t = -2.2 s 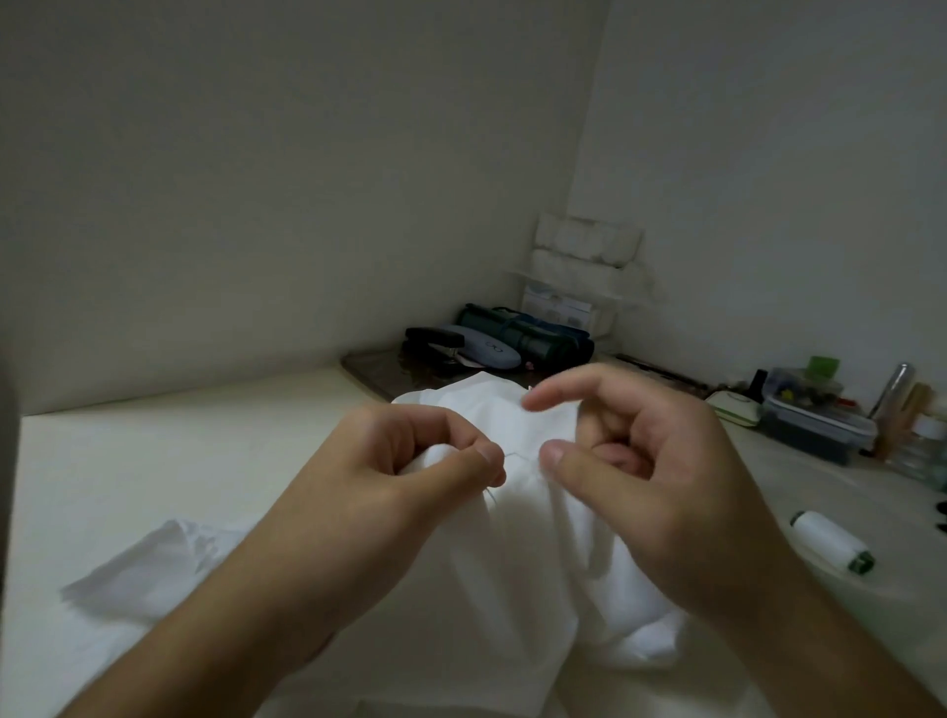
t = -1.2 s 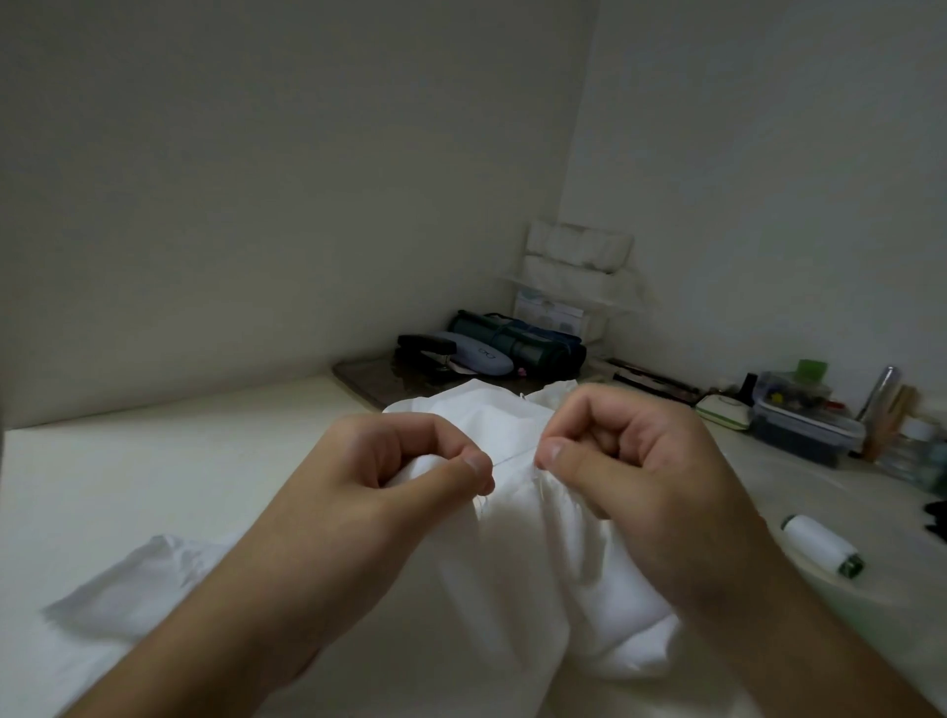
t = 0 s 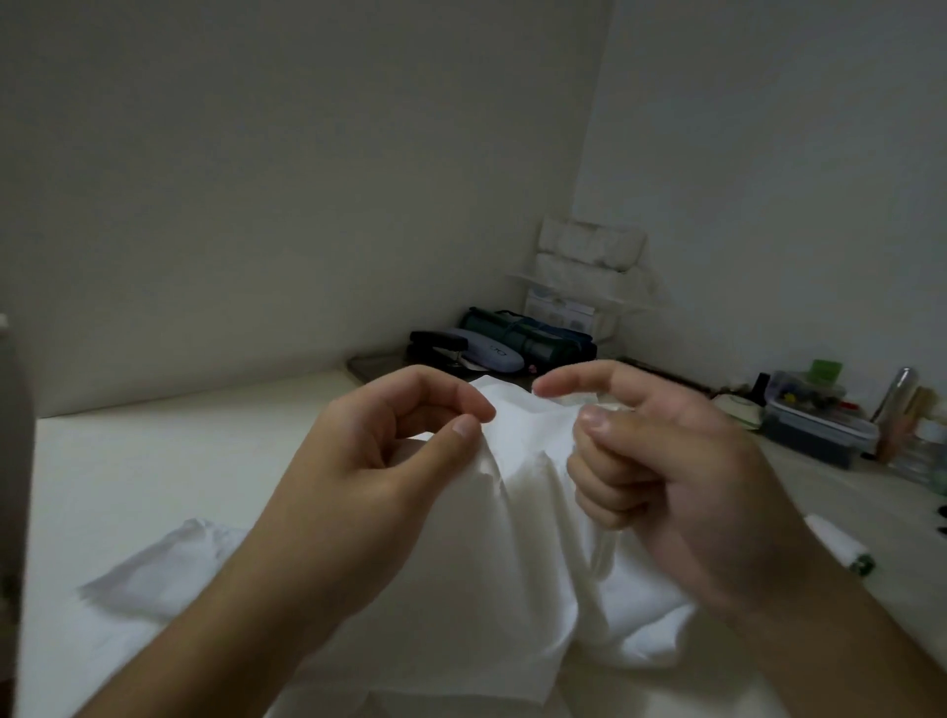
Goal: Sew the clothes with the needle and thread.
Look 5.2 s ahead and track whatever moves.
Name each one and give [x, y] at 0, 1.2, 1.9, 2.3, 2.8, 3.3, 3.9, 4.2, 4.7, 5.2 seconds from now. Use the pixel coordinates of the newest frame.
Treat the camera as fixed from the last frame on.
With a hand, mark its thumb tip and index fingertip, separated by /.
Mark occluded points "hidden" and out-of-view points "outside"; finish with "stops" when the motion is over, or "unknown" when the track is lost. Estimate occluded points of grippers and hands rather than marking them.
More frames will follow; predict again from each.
sewing needle with white thread: hidden hidden [589, 430] [594, 430] [601, 429] [623, 385] [573, 416] [538, 436] [531, 457] [532, 463]
left hand: [475, 423]/[488, 415] [430, 417]/[434, 412] [523, 439]/[521, 471] [516, 447]/[529, 468] [503, 449]/[514, 464] [504, 445]/[515, 461] [507, 446]/[516, 464] [502, 446]/[516, 465] [508, 452]/[522, 464] [520, 453]/[528, 471]
right hand: [582, 430]/[538, 405] [565, 451]/[587, 480] [539, 448]/[554, 457] [498, 474]/[541, 494] [568, 465]/[567, 474] [632, 400]/[591, 364] [592, 405]/[592, 405] [550, 442]/[549, 473] [544, 460]/[549, 486] [537, 468]/[558, 480]

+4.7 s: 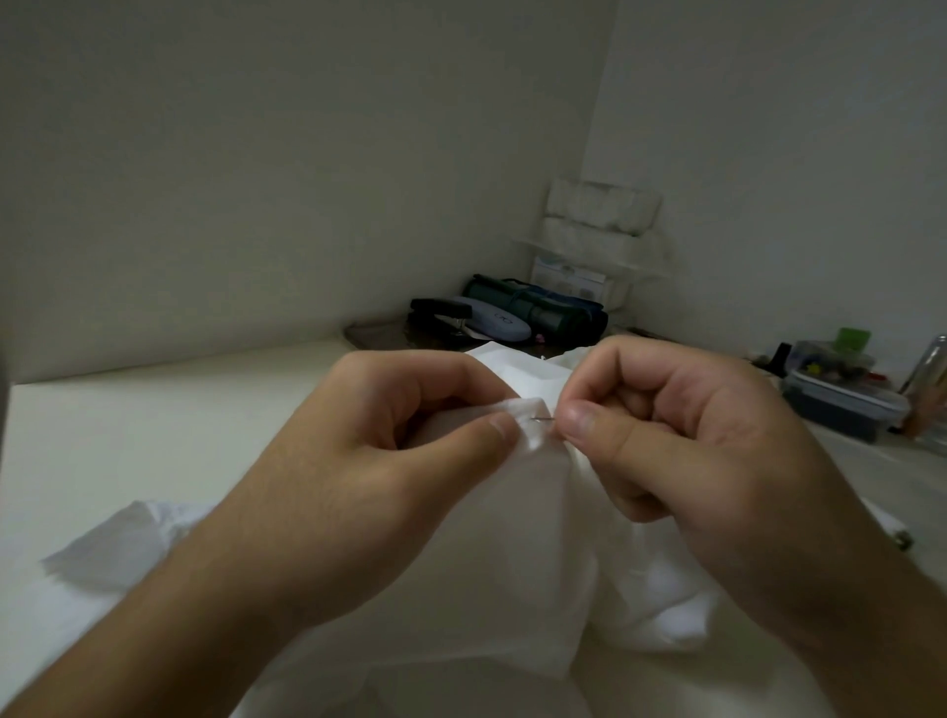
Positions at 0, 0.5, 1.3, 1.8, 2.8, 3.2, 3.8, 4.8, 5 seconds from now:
sewing needle with white thread: [547, 419] [547, 426] [608, 409] [605, 411] [604, 424] [604, 435] [554, 423] [544, 405] [527, 406]
left hand: [520, 413]/[536, 428] [534, 414]/[543, 436] [533, 409]/[547, 426] [520, 420]/[536, 450] [534, 426]/[517, 457] [535, 422]/[523, 450] [519, 414]/[513, 444] [530, 411]/[529, 431] [515, 400]/[513, 428]
right hand: [562, 423]/[568, 453] [555, 432]/[578, 447] [559, 429]/[578, 446] [560, 423]/[574, 440] [539, 426]/[575, 447] [534, 434]/[572, 455] [553, 441]/[583, 450] [544, 422]/[543, 433] [552, 440]/[531, 429]

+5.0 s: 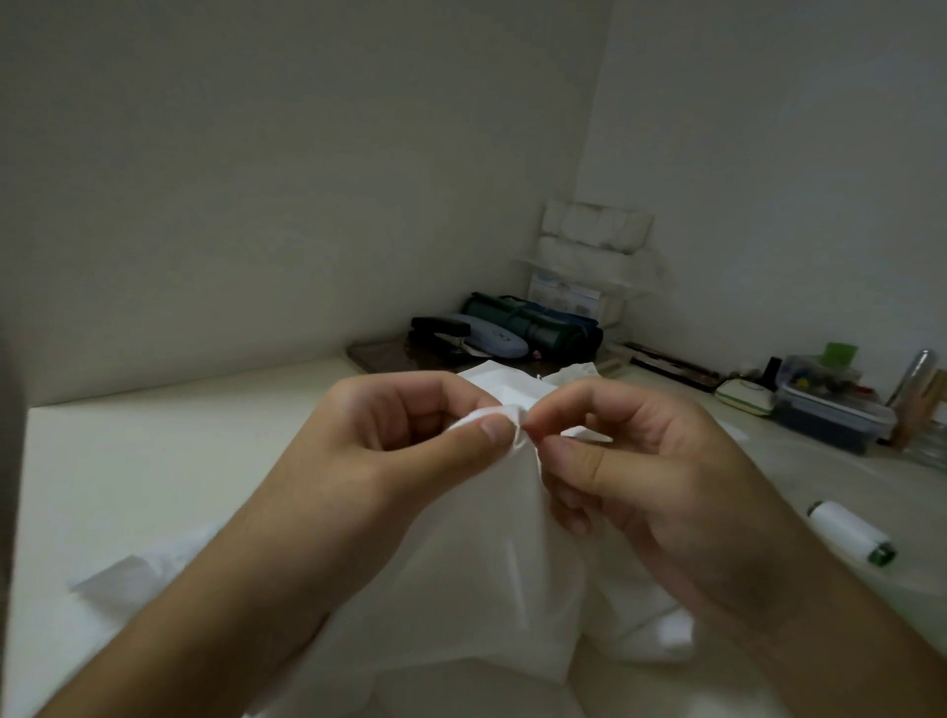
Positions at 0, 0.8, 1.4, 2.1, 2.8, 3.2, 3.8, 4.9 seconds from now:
sewing needle with white thread: [521, 429] [522, 435] [572, 414] hidden hidden hidden [599, 452] hidden
left hand: [508, 426]/[508, 451] [512, 429]/[513, 461] [522, 450]/[508, 480] [517, 430]/[529, 454] [511, 435]/[523, 456] [513, 432]/[521, 455] [477, 415]/[487, 424] [500, 440]/[507, 406]
right hand: [544, 461]/[524, 451] [529, 447]/[528, 424] [613, 386]/[598, 393] [526, 449]/[534, 453] [543, 441]/[562, 467] [518, 448]/[516, 454] [615, 456]/[629, 479] [568, 425]/[564, 452]

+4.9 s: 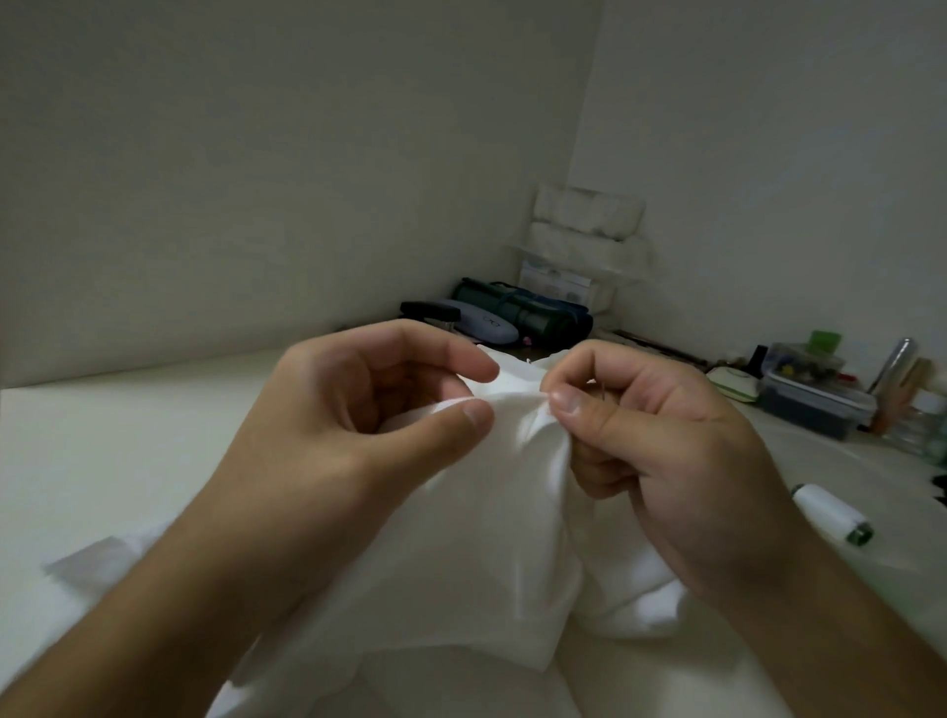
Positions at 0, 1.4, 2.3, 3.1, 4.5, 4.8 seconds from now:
sewing needle with white thread: hidden hidden hidden hidden [594, 352] [559, 360]
left hand: [488, 418]/[496, 384] [470, 433]/[484, 375] [488, 393]/[483, 413] [516, 418]/[503, 412] [503, 402]/[513, 424] [499, 408]/[512, 425]
right hand: [558, 404]/[553, 432] [555, 446]/[574, 458] [527, 419]/[535, 453] [565, 420]/[549, 443] [596, 386]/[526, 340] [566, 381]/[558, 375]

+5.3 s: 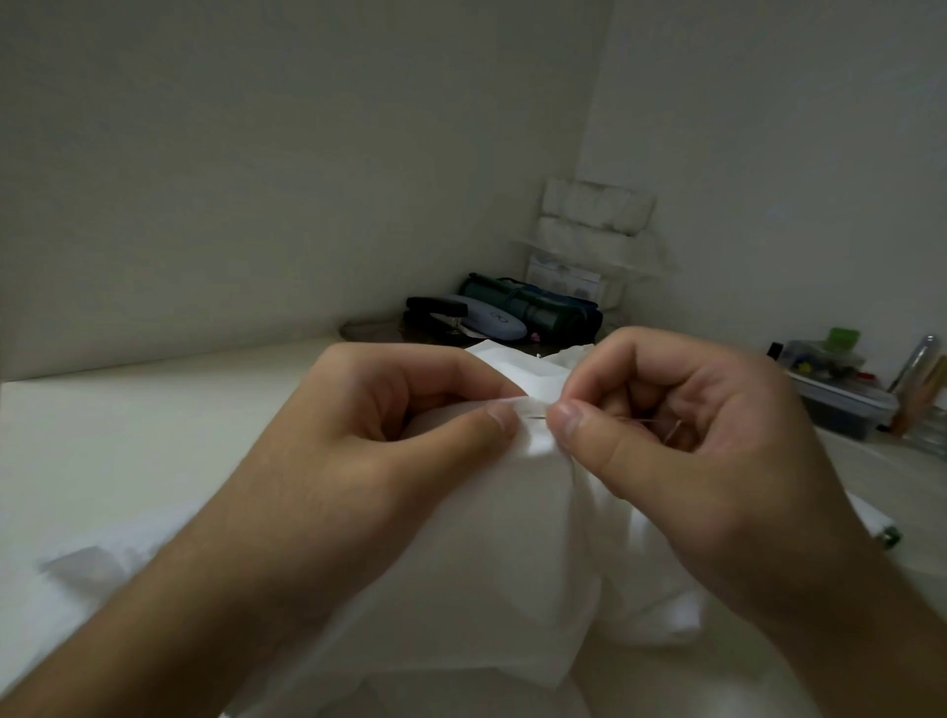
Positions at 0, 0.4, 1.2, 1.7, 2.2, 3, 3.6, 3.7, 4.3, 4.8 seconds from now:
sewing needle with white thread: [589, 419] [594, 423] [553, 421] [549, 424] [541, 427] [547, 421] [547, 421] [546, 423] [524, 400] [525, 415]
left hand: [514, 407]/[541, 420] [525, 415]/[539, 427] [513, 407]/[525, 426] [510, 406]/[512, 434] [514, 414]/[513, 443] [510, 405]/[512, 432] [526, 413]/[529, 448] [533, 412]/[533, 447] [503, 385]/[506, 417] [511, 402]/[522, 435]
right hand: [552, 426]/[570, 446] [544, 428]/[575, 443] [551, 418]/[574, 431] [548, 423]/[579, 438] [540, 428]/[575, 442] [554, 433]/[573, 435] [547, 427]/[571, 439] [546, 431]/[569, 443] [551, 423]/[540, 421] [525, 427]/[527, 420]

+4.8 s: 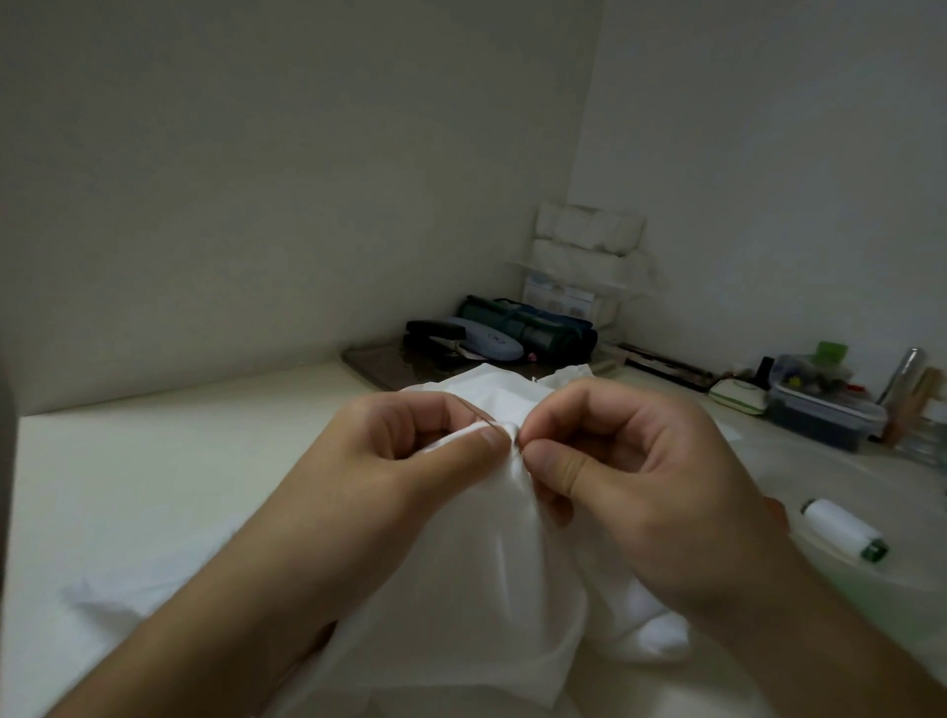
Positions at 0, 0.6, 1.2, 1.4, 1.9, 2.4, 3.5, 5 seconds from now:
white garment: [485, 560] [488, 564] [488, 565] [486, 569] [473, 597] [488, 608] [489, 597] [489, 576]
sewing needle with white thread: [518, 444] [503, 465] [496, 474] [500, 464] [509, 441] [530, 342] hidden hidden
left hand: [504, 434]/[516, 463] [508, 438]/[510, 468] [496, 465]/[498, 480] [487, 470]/[492, 495] [501, 472]/[487, 488] [529, 478]/[542, 491] [493, 435]/[503, 472] [490, 420]/[497, 406]
right hand: [519, 455]/[519, 449] [526, 477]/[504, 433] [498, 473]/[511, 462] [503, 474]/[514, 466] [533, 390]/[528, 400] [536, 185]/[536, 193] [608, 380]/[630, 397] [539, 403]/[499, 407]

